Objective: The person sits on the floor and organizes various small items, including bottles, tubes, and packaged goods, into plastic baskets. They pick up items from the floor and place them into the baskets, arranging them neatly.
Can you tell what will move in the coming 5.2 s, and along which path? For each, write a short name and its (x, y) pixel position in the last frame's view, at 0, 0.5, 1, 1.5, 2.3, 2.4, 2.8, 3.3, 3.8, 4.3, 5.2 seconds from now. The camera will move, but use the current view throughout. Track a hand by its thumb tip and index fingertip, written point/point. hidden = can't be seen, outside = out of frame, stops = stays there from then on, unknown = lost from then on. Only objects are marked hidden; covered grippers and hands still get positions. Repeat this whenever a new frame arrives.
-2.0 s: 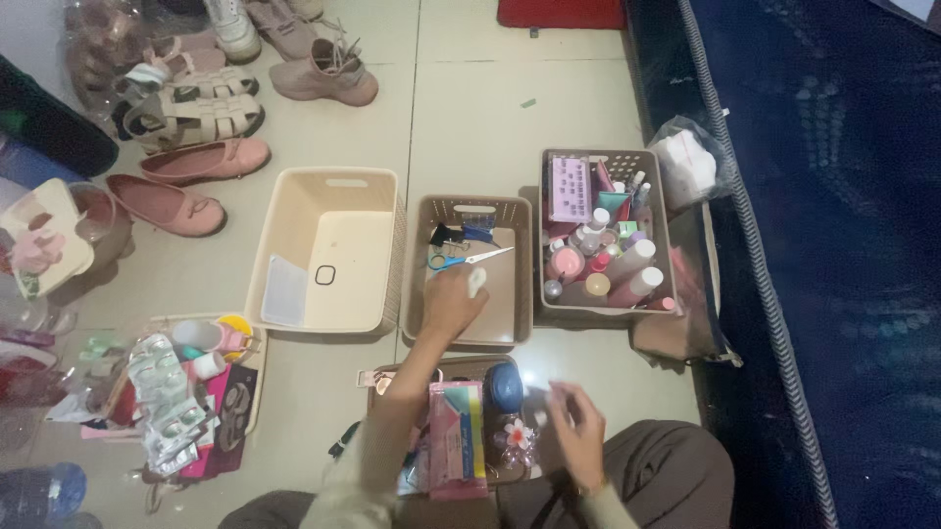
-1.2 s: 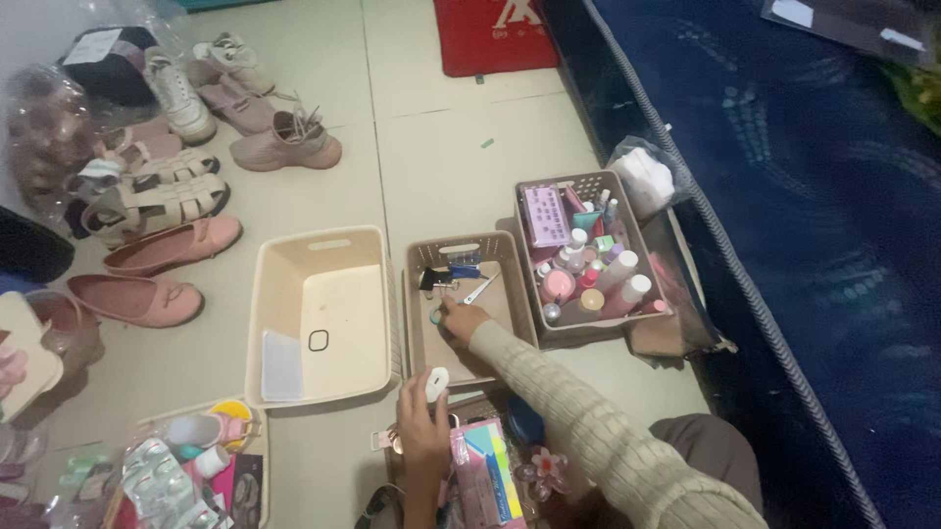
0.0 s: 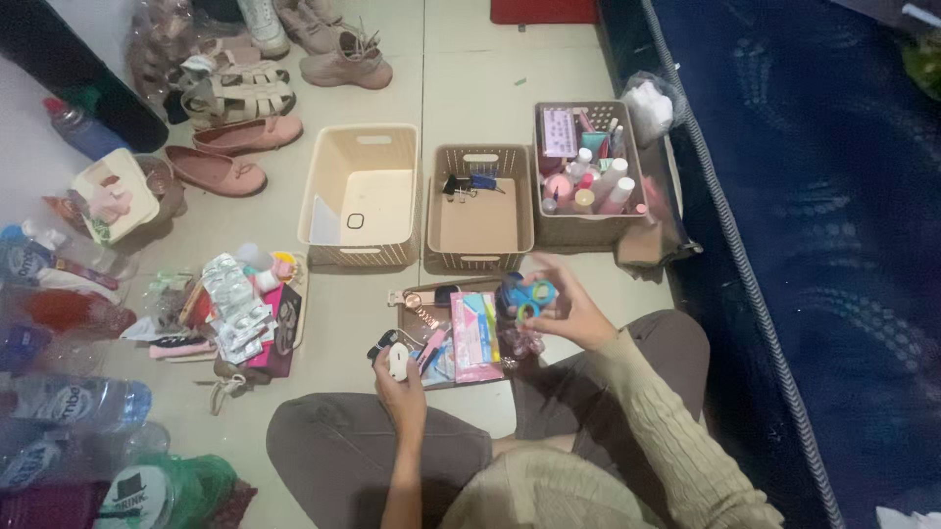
blue-handled scissors: (526, 298) (514, 331) (499, 338) stops
small white oval gadget: (398, 360) (401, 357) (405, 359) (409, 357) (424, 313) (429, 316) (433, 309) stops
black binder clips: (456, 187) (456, 187) (456, 187) (456, 187) (456, 187) (456, 187) (456, 187) (450, 197) (445, 206) (418, 261) (425, 338)
left hand: (410, 359)/(386, 346) (412, 357)/(394, 342) (415, 357)/(397, 341) (423, 362)/(401, 343) (423, 324)/(424, 305) (429, 324)/(427, 307) (435, 325)/(429, 303) (461, 196)/(459, 180) (452, 219)/(449, 205) (415, 254)/(416, 259) (425, 330)/(421, 309)
right hand: (534, 323)/(534, 272) (510, 367)/(510, 361) (509, 368)/(502, 361) (505, 361)/(500, 356) (558, 322)/(552, 305) (576, 304)/(574, 289) (575, 293)/(575, 285) (561, 299)/(556, 290) (557, 301)/(553, 292) stops

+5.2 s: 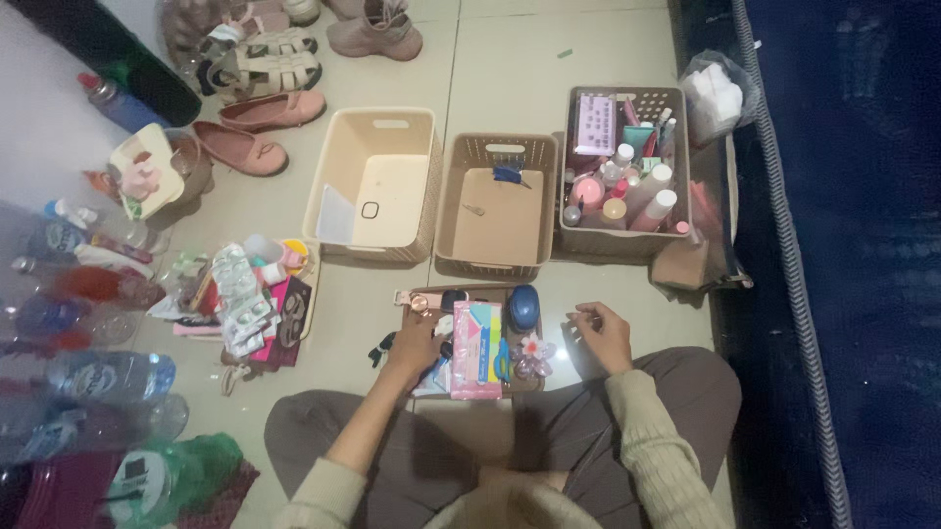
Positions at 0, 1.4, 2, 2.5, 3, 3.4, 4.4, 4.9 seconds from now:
small blue packet: (506, 175) (515, 200) (481, 219) (395, 340) (412, 347) (419, 344) (427, 336) hidden
thin metal pin tool: (523, 185) (523, 185) (523, 185) (502, 207) (509, 212) (496, 198) hidden hidden
left hand: (441, 336)/(439, 313) (509, 208)/(508, 188) (490, 223)/(476, 207) (383, 333)/(398, 327) (414, 354)/(403, 341) (411, 354)/(401, 339) (411, 307)/(400, 291) (484, 222)/(483, 213)
right hand: (577, 316)/(578, 310) (578, 343)/(570, 325) (572, 315)/(572, 304) (513, 215)/(509, 199) (529, 221)/(521, 206) (504, 207)/(512, 198) (540, 334)/(546, 328) (586, 336)/(584, 337)

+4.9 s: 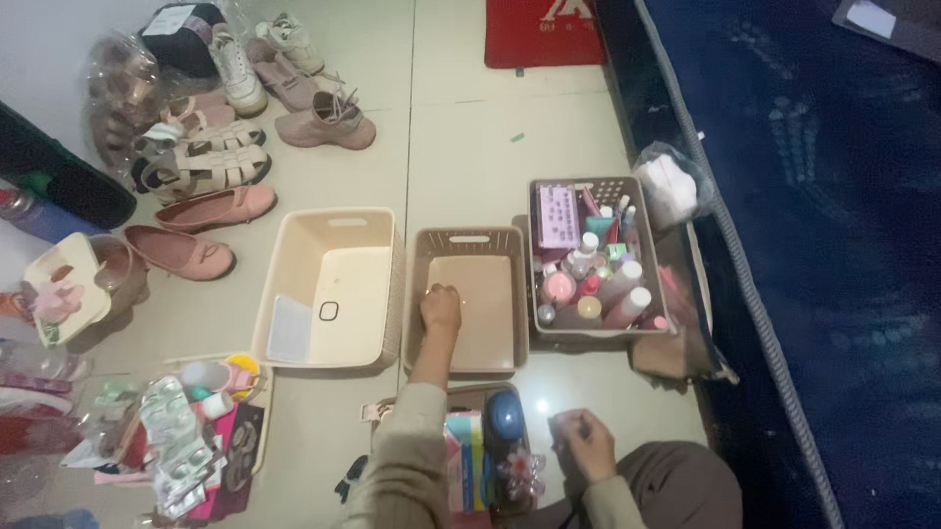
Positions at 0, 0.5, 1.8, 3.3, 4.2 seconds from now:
small metal hair clip: (435, 292) (376, 373) hidden hidden hidden
shallow brown tray of accessories: (463, 453) (463, 453) (451, 437) (389, 444) (373, 449)
left hand: (446, 304)/(444, 295) (382, 379)/(381, 373) (395, 481)/(388, 473) (325, 458)/(315, 466) (306, 419)/(307, 400)
right hand: (563, 420)/(560, 420) (543, 413)/(545, 409) (528, 461)/(537, 446) (463, 474)/(462, 454) (505, 360)/(498, 338)

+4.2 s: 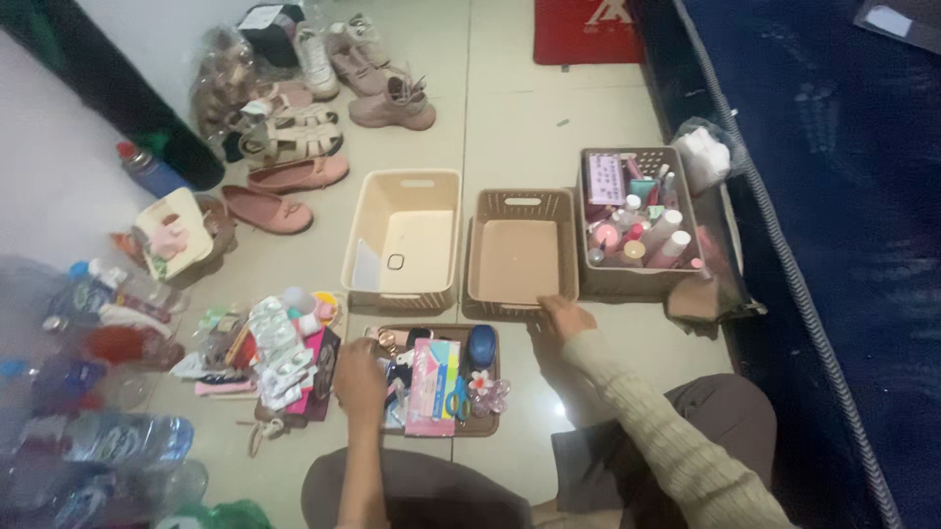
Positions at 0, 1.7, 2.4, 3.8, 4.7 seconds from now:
shallow brown tray of accessories: (431, 381) (431, 381) (430, 386) (422, 309) (410, 297)
left hand: (368, 356)/(369, 341) (439, 385)/(430, 368) (372, 430)/(377, 433) (373, 329)/(342, 328) outside
right hand: (546, 316)/(540, 296) (547, 314)/(543, 296) (506, 351)/(497, 324) (471, 363)/(486, 350) (610, 355)/(618, 351)

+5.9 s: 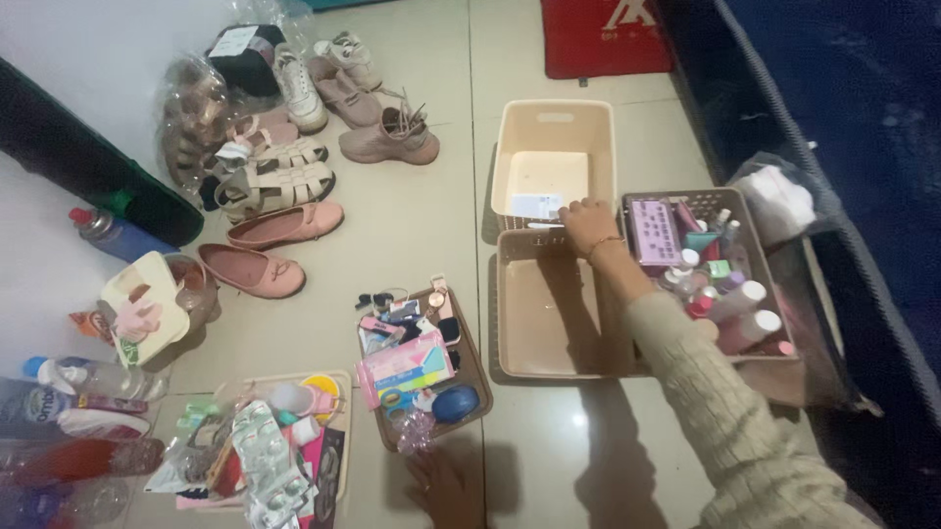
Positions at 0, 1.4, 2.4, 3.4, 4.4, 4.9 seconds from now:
cream plastic basket: (554, 163) outside (554, 500) (536, 488) (539, 496) (542, 496)
white printed card: (534, 206) (534, 206) (534, 206) (540, 449) (491, 427) (481, 442)
left hand: (468, 464)/(432, 444) outside/(416, 504) outside/(437, 502) (519, 472)/(534, 452) (473, 455)/(475, 439) (533, 493)/(536, 488)
right hand: (575, 225)/(568, 216) outside (637, 457)/(647, 411) (628, 462)/(630, 419) stops

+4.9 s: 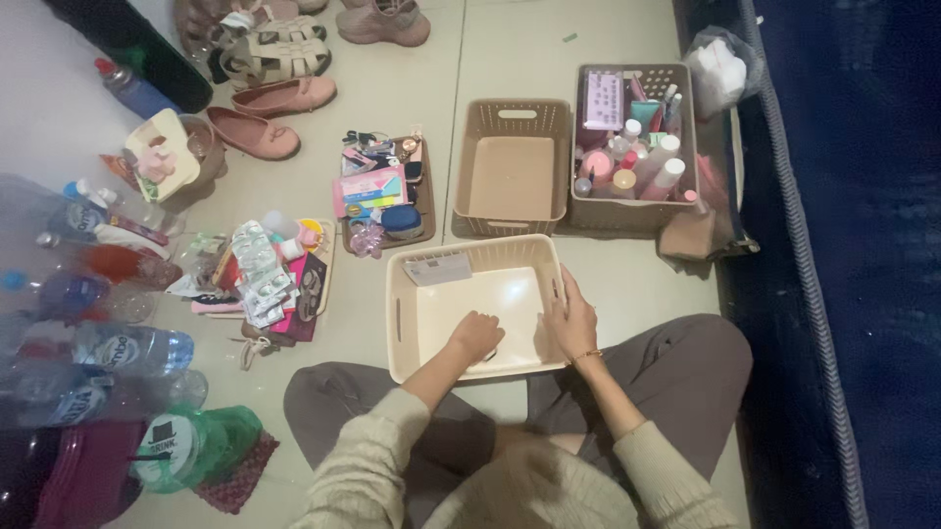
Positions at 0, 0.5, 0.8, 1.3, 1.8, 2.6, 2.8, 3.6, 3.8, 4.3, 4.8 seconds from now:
cream plastic basket: (479, 309) (482, 313) (485, 315) (493, 320) (495, 321) (489, 319) (496, 316) stops
black hair tie: (490, 351) (508, 360) (531, 313) (512, 310) stops
bunch of silver pill blister packs: (262, 272) (262, 272) (262, 272) (248, 261) (246, 253) (279, 302) (322, 294) (326, 320) stops
white, green and red medicine sachet: hidden hidden hidden hidden hidden (267, 290) (267, 290) (266, 290) (277, 293) (355, 302) (352, 307)
left hand: (487, 340)/(490, 337) (508, 351)/(514, 345) (522, 315)/(519, 301) (317, 285)/(273, 267) (302, 280)/(257, 255) (320, 315)/(296, 301) (362, 319)/(340, 302) (298, 300)/(263, 282) (304, 296)/(290, 278) (362, 328)/(361, 304) (391, 330)/(390, 311)
right hand: (556, 300)/(563, 265) (560, 305)/(567, 269) (560, 304)/(568, 271) (564, 309)/(573, 278) (565, 311)/(575, 278) (562, 305)/(571, 273) (568, 305)/(577, 273) stops

